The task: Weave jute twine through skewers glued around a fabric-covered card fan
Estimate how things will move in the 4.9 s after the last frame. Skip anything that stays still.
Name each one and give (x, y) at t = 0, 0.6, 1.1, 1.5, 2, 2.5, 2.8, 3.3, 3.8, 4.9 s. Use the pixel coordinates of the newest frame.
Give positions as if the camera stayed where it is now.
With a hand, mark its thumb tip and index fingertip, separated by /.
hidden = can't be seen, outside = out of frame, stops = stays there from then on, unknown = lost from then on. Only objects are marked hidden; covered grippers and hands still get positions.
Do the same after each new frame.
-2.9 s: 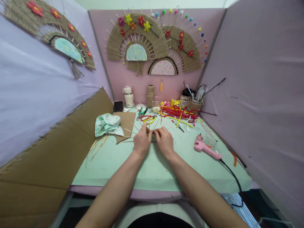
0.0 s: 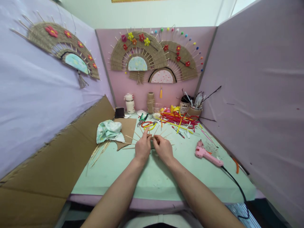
fabric-covered card fan with bare skewers: (152, 142) (151, 124) (137, 132) (139, 133) stops
left hand: (150, 136)/(148, 127) (152, 135)/(146, 133) (141, 129)/(142, 126) (143, 131)/(142, 127) (143, 131)/(142, 127) (141, 130)/(141, 127) (143, 131)/(142, 127) (141, 130)/(141, 127) (143, 131)/(142, 128) (145, 133)/(144, 129)
right hand: (154, 138)/(153, 137) (162, 122)/(160, 124) (155, 132)/(153, 128) (152, 135)/(150, 128) (151, 135)/(149, 129) (150, 136)/(149, 129) (151, 135)/(149, 130) (152, 135)/(150, 132) (152, 137)/(149, 130) (155, 136)/(152, 131)

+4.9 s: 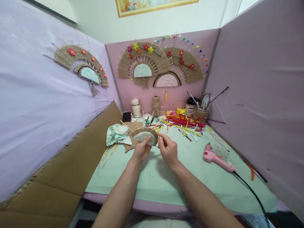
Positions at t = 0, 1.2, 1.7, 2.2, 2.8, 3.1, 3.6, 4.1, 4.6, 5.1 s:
fabric-covered card fan with bare skewers: (145, 136) (145, 136) (146, 137) (147, 136) (144, 135) (145, 132) (152, 137) (153, 139) (154, 141) (156, 141)
left hand: (150, 136)/(149, 132) (152, 136)/(149, 132) (154, 137)/(152, 133) (154, 138)/(151, 132) (151, 135)/(148, 132) (148, 128)/(147, 126) (153, 131)/(157, 131) (152, 134)/(161, 134) (155, 135)/(160, 133) (158, 136)/(162, 134)
right hand: (160, 138)/(157, 134) (160, 140)/(157, 134) (157, 143)/(154, 135) (155, 135)/(154, 126) (163, 132)/(161, 134) (174, 128)/(175, 128) (174, 130)/(174, 132) (169, 137)/(170, 141) (172, 135)/(172, 136) (174, 135)/(173, 134)

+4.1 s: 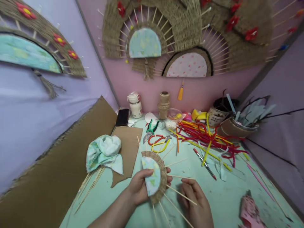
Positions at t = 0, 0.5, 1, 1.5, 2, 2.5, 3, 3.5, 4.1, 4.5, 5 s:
fabric-covered card fan with bare skewers: (154, 175) (155, 179) (159, 181) (158, 191) (164, 196) stops
left hand: (154, 172)/(167, 171) (158, 172)/(167, 169) (162, 176)/(170, 173) (167, 193)/(164, 181) (178, 174)/(176, 167) (168, 169)/(169, 170) (163, 165)/(164, 164) (170, 168)/(171, 164) (170, 170)/(166, 170) (168, 170)/(162, 163) (175, 180)/(174, 171)
right hand: (183, 181)/(181, 183) (186, 174)/(185, 171) (189, 171)/(188, 167) (216, 176)/(220, 170) (194, 170)/(186, 166) (189, 176)/(178, 168) (188, 169)/(179, 168) (190, 171)/(182, 170) (188, 172)/(181, 171) (186, 175)/(181, 174) (178, 180)/(176, 180)

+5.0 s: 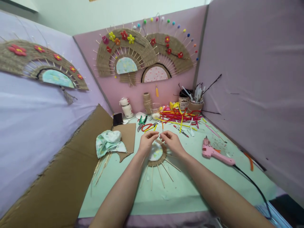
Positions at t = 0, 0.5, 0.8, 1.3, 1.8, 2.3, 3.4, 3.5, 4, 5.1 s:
fabric-covered card fan with bare skewers: (157, 153) (157, 153) (157, 153) (157, 153) (157, 153) (157, 153) (165, 163) (164, 162) (156, 146) (153, 133)
left hand: (159, 135)/(158, 133) (159, 134)/(159, 135) (157, 133)/(157, 135) (160, 134)/(159, 134) (152, 130)/(151, 132) outside (159, 149)/(155, 146) (159, 149)/(156, 145) (148, 142)/(147, 139) (146, 140)/(143, 134)
right hand: (160, 134)/(161, 137) (159, 135)/(159, 139) (159, 134)/(159, 138) (160, 133)/(159, 137) (160, 132)/(160, 135) (206, 127)/(198, 130) (170, 154)/(169, 154) (170, 154)/(169, 154) (182, 127)/(180, 126) (161, 135)/(160, 135)

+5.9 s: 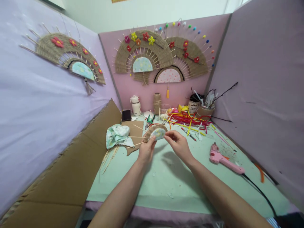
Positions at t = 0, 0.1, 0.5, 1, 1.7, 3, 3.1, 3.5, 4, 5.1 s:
fabric-covered card fan with bare skewers: (156, 133) (155, 133) (156, 133) (157, 135) (159, 138) (160, 137) (160, 138) (164, 139) (168, 158) (169, 160)
left hand: (156, 135)/(153, 128) (157, 136)/(153, 128) (160, 138)/(157, 129) (160, 138)/(158, 130) (163, 140)/(162, 131) (158, 138)/(159, 131) (159, 138)/(159, 132) (157, 136)/(158, 131) (160, 156)/(162, 151) (203, 185)/(194, 186)
right hand: (165, 136)/(165, 136) (164, 131)/(163, 131) (163, 131)/(162, 133) (162, 135)/(161, 136) (163, 136)/(163, 137) (159, 147)/(159, 133) (159, 147)/(158, 133) (172, 143)/(171, 132) (187, 144)/(184, 142) (179, 136)/(178, 139)

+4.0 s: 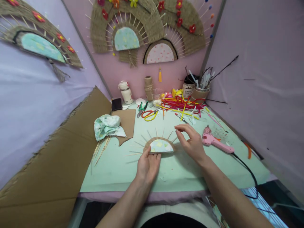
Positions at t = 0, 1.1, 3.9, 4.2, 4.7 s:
left hand: (151, 145)/(153, 139) (193, 167)/(185, 169) unknown
right hand: (178, 131)/(175, 129) (172, 123)/(170, 126) unknown

